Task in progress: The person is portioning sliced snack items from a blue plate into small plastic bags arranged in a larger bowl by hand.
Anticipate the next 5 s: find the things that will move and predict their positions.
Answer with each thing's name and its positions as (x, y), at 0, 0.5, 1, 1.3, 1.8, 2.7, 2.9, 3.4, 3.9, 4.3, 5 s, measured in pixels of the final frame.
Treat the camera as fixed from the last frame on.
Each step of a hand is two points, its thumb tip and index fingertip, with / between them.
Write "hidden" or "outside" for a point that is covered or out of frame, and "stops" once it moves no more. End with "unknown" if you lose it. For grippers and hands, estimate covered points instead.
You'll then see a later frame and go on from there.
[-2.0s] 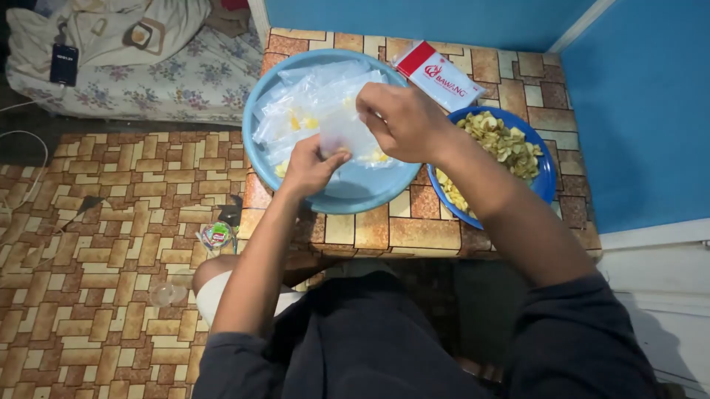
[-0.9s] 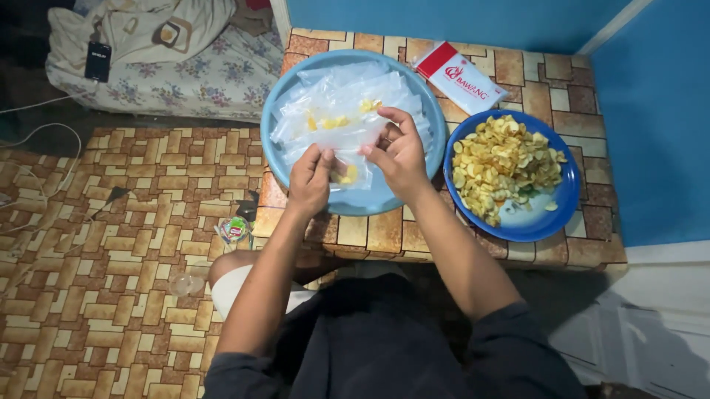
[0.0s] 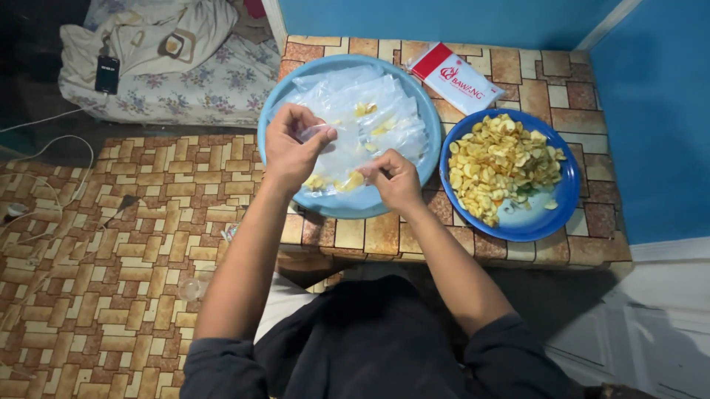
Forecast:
small clear plastic bag: (343, 161) (352, 167) (354, 162) (354, 166) (351, 175) (344, 175) (344, 178) (348, 175) (345, 178) (349, 177) (347, 172)
left hand: (338, 128)/(319, 124) (364, 148)/(362, 118) (365, 119)/(372, 120) (345, 168)/(323, 113) (338, 165)/(333, 161) (340, 161)/(335, 153) (339, 163)/(338, 154) (322, 165)/(334, 164) (337, 174)/(325, 129) (325, 174)/(340, 163) (334, 168)/(335, 144)
right hand: (363, 168)/(370, 166) (356, 170)/(365, 177) (360, 180)/(369, 176) (365, 172)/(373, 167) (373, 155)/(363, 148) (361, 157)/(358, 140) (357, 160)/(351, 152) (380, 168)/(364, 168) (357, 163)/(353, 160) (375, 163)/(356, 158) (367, 160)/(364, 156)

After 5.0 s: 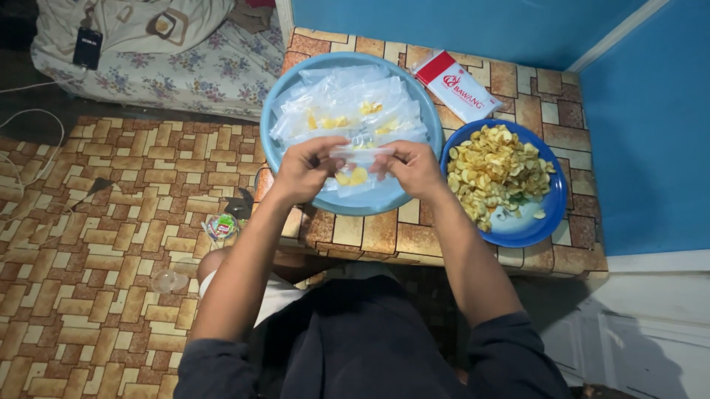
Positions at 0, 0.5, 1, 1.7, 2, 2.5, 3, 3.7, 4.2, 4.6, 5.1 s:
small clear plastic bag: (356, 167) (360, 163) (351, 158) (352, 156) (340, 141) (330, 136) hidden hidden hidden hidden hidden
small clear plastic bag: hidden hidden hidden hidden hidden hidden hidden hidden (482, 59) (346, 127) (314, 163)
left hand: (343, 162)/(347, 138) (362, 163)/(344, 139) (335, 152)/(342, 143) (341, 154)/(343, 140) (324, 137)/(321, 129) (338, 150)/(329, 144) (468, 100)/(471, 99) (484, 104)/(486, 88) (471, 42)/(467, 49) (339, 117)/(341, 114) (248, 142)/(289, 133)
right hand: (377, 157)/(374, 153) (371, 157)/(365, 145) (365, 150)/(375, 119) (362, 145)/(361, 142) (417, 143)/(403, 161) (397, 215)/(396, 212) (424, 229)/(421, 228) (424, 223)/(427, 223) (426, 223)/(429, 233) (431, 205)/(441, 192) (348, 161)/(351, 154)

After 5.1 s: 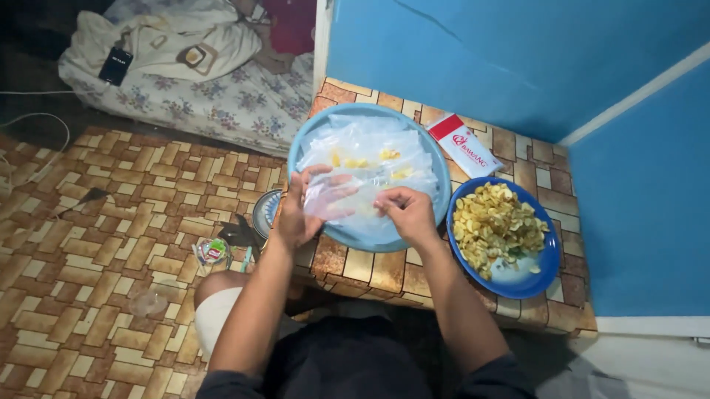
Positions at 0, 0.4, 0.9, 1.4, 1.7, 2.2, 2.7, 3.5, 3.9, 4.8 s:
small clear plastic bag: (344, 198) (350, 201) (347, 195) (351, 191) (356, 190) (395, 188) (388, 190) (377, 192) (381, 195) (404, 199)
left hand: (292, 173)/(326, 170) (331, 183)/(327, 178) (309, 174)/(317, 171) (306, 166)/(308, 170) (318, 173)/(318, 162) (373, 195)/(382, 186) (372, 188)/(372, 185) (365, 190)/(364, 182) (366, 189)/(369, 180) (390, 205)/(394, 190)
right hand: (373, 201)/(376, 195) (374, 205)/(380, 180) (384, 186)/(381, 180) (392, 174)/(388, 179) (390, 183)/(388, 189) (420, 176)/(416, 184) (402, 198)/(413, 181) (392, 199)/(397, 204) (395, 205)/(400, 208) (424, 203)/(416, 195)

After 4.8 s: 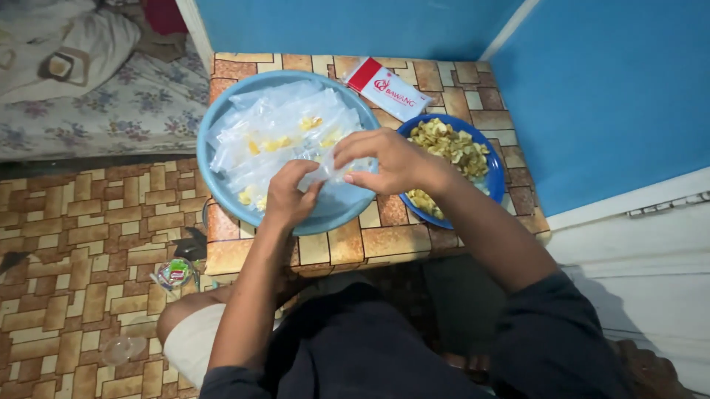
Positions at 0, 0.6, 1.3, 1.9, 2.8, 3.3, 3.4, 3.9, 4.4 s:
small clear plastic bag: (327, 173) (309, 172) (309, 176) (306, 187) stops
left hand: (321, 180)/(319, 164) (321, 178)/(308, 156) (319, 179)/(309, 154) (315, 190)/(303, 169) (314, 182)/(305, 160) stops
right hand: (344, 174)/(332, 169) (426, 176)/(421, 172) (421, 178)/(422, 174) (382, 175)/(383, 169) (385, 138)/(380, 133) (411, 187)/(409, 182) stops

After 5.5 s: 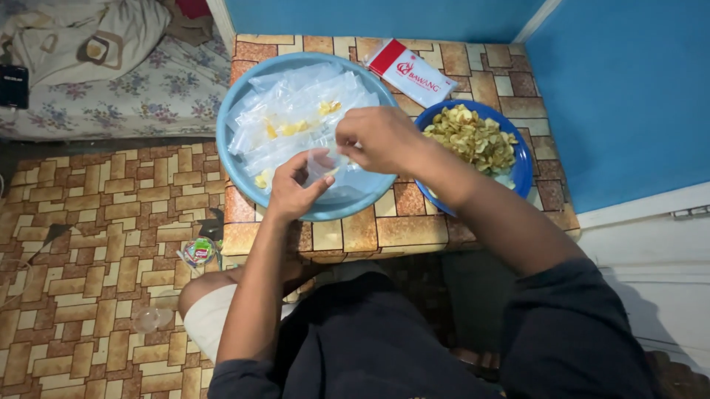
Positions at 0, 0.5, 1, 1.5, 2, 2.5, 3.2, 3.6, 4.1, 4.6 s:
yellow snack slice: hidden hidden hidden hidden (372, 130) (333, 146) (347, 141) (350, 145) (347, 142) (331, 179)
left hand: (334, 178)/(327, 151) (323, 163)/(316, 158) (322, 160)/(323, 158) (332, 158)/(322, 140) (332, 160)/(320, 133) (320, 159)/(303, 143) (330, 151)/(327, 151) (327, 153)/(332, 136) (324, 145)/(331, 149) (321, 144)/(326, 147)
right hand: (341, 151)/(343, 149) (444, 152)/(438, 148) (446, 168)/(441, 161) (448, 170)/(451, 165) (380, 131)/(374, 121) (340, 144)/(335, 138) (356, 139)/(353, 134) (358, 142)/(358, 137) (355, 139)/(352, 135) (349, 145)/(341, 146)

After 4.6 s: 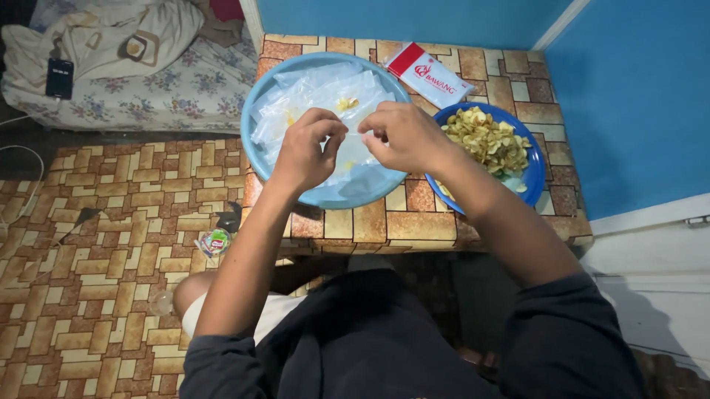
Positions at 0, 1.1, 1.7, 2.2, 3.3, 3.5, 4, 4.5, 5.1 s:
left hand: (341, 132)/(345, 135) (344, 144)/(346, 140) (347, 150)/(351, 156) (351, 144)/(356, 143) (335, 150)/(340, 146) (334, 149)/(338, 147) (340, 147)/(343, 148) (343, 144)/(346, 147) (353, 147)/(352, 151)
right hand: (367, 134)/(359, 134) (426, 137)/(420, 125) (453, 171)/(445, 170) (452, 177)/(456, 174) (353, 145)/(351, 149) (357, 149)/(354, 147) (372, 154)/(369, 149) (401, 154)/(389, 126) (377, 158)/(369, 164)

